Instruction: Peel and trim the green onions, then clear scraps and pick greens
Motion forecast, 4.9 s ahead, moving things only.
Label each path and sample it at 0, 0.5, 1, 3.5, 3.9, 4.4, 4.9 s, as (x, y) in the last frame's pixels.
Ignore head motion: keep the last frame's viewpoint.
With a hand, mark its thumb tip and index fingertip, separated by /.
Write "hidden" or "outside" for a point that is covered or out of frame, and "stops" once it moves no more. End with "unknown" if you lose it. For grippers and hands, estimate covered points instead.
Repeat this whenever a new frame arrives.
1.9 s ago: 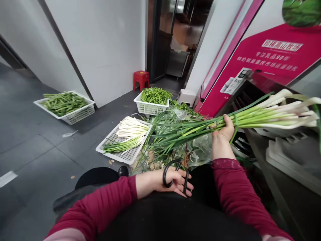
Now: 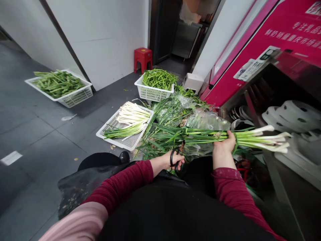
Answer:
bunch of green onions: (228, 137) (240, 140) (244, 135) (246, 149) (263, 140) (239, 140) (239, 141)
black-handled scissors: (179, 157) (179, 147) (181, 155) (182, 153) (183, 162) (184, 152) (177, 159)
left hand: (185, 160)/(183, 164) (180, 157)/(182, 156) (187, 153)/(186, 160) (187, 159)/(187, 162) (188, 173)/(189, 171) (187, 162)/(187, 158) (185, 161)/(184, 165)
right hand: (228, 132)/(228, 132) (233, 137)/(231, 136) (243, 135)/(244, 129) (247, 145)/(243, 143) (274, 136)/(267, 133) (243, 135)/(239, 132) (246, 136)/(241, 132)

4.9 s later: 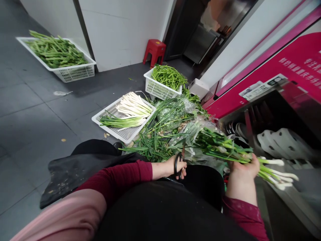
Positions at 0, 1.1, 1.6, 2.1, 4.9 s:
bunch of green onions: (243, 156) (249, 161) (281, 151) (255, 153) hidden
black-handled scissors: (180, 161) (178, 160) (198, 142) (183, 147) hidden
left hand: (189, 165)/(186, 168) (181, 169)/(182, 165) (207, 159)/(200, 149) (186, 152)/(183, 150) unknown
right hand: (251, 153)/(247, 148) (271, 155)/(258, 150) (246, 145)/(249, 142) (234, 147)/(236, 149) unknown

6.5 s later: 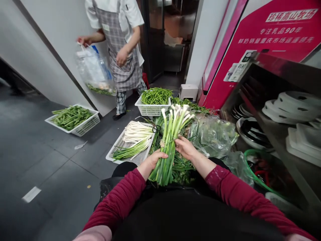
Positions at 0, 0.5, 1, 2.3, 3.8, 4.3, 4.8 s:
bunch of green onions: (169, 144) (166, 144) (164, 149) (156, 150) (158, 152) (152, 150) (154, 152)
left hand: (167, 157)/(172, 151) (160, 155)/(171, 153) (162, 158)/(172, 153) (147, 165)/(157, 162) (150, 165)/(160, 159) (142, 166)/(152, 163) (144, 168)/(154, 157)
right hand: (174, 139)/(174, 136) (172, 144)/(172, 141) (179, 144)/(182, 141) (212, 129)/(208, 129) (183, 142)/(186, 144) (206, 128)/(207, 134) (186, 140)/(187, 144)

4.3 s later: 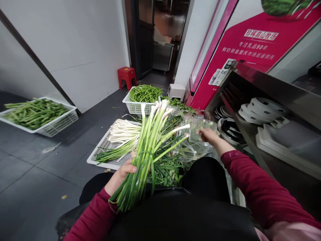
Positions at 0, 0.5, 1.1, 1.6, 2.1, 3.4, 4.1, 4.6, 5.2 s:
single green onion stalk: (172, 148) (170, 151) (174, 146) (174, 146) (173, 142) (185, 139) (177, 142) (167, 151) (169, 156)
left hand: (135, 171)/(146, 166) (138, 173)/(149, 159) (137, 171)/(148, 165) (141, 170)/(151, 162) (139, 166)/(149, 157) (143, 167)/(153, 161) (140, 165)/(149, 162) stops
right hand: (197, 128)/(197, 134) (181, 141)/(181, 144) (182, 143)/(181, 144) (197, 127)/(195, 128) (179, 143)/(179, 138) (168, 154)/(166, 150) (180, 146)/(178, 143) (171, 151)/(169, 151) (173, 154)/(171, 158)

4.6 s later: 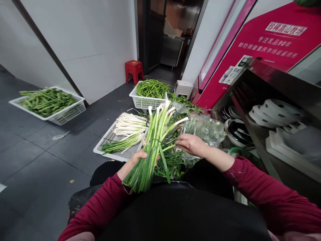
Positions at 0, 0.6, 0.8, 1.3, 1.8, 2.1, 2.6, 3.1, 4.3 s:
bunch of green onions: (153, 145) (154, 146) (154, 145) (152, 144) (151, 142) (153, 143) (151, 144) (147, 141) (155, 144)
single green onion stalk: (173, 146) (175, 151) (175, 150) (187, 143) (182, 138) (185, 138) (187, 139) (180, 134) (188, 120)
left hand: (148, 156)/(157, 156) (147, 157)/(157, 156) (147, 160)/(156, 155) (145, 160)/(154, 156) (145, 160)/(155, 153) (147, 164)/(156, 156) (143, 162)/(155, 155) (141, 158)/(151, 154) (150, 162)/(160, 155)
right hand: (178, 146)/(175, 146) (179, 149)/(177, 153) (178, 146)/(179, 152) unknown

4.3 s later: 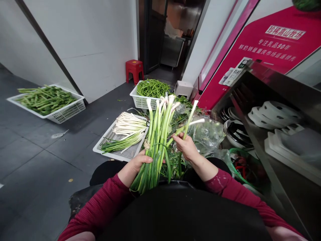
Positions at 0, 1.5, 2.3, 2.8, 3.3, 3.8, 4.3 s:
bunch of green onions: (156, 144) (158, 145) (150, 143) stops
single green onion stalk: (190, 120) (169, 139) (203, 105) (177, 131) (189, 133) (166, 158) (219, 116)
left hand: (152, 161)/(162, 155) (155, 162)/(164, 156) (148, 159)/(155, 154) (147, 156)/(154, 151) stops
right hand: (172, 136)/(177, 139) (171, 155)/(174, 160) (201, 115)/(203, 115) (174, 144)/(175, 138) (190, 138)/(185, 135) (175, 146)/(172, 146) (210, 121)/(207, 121)

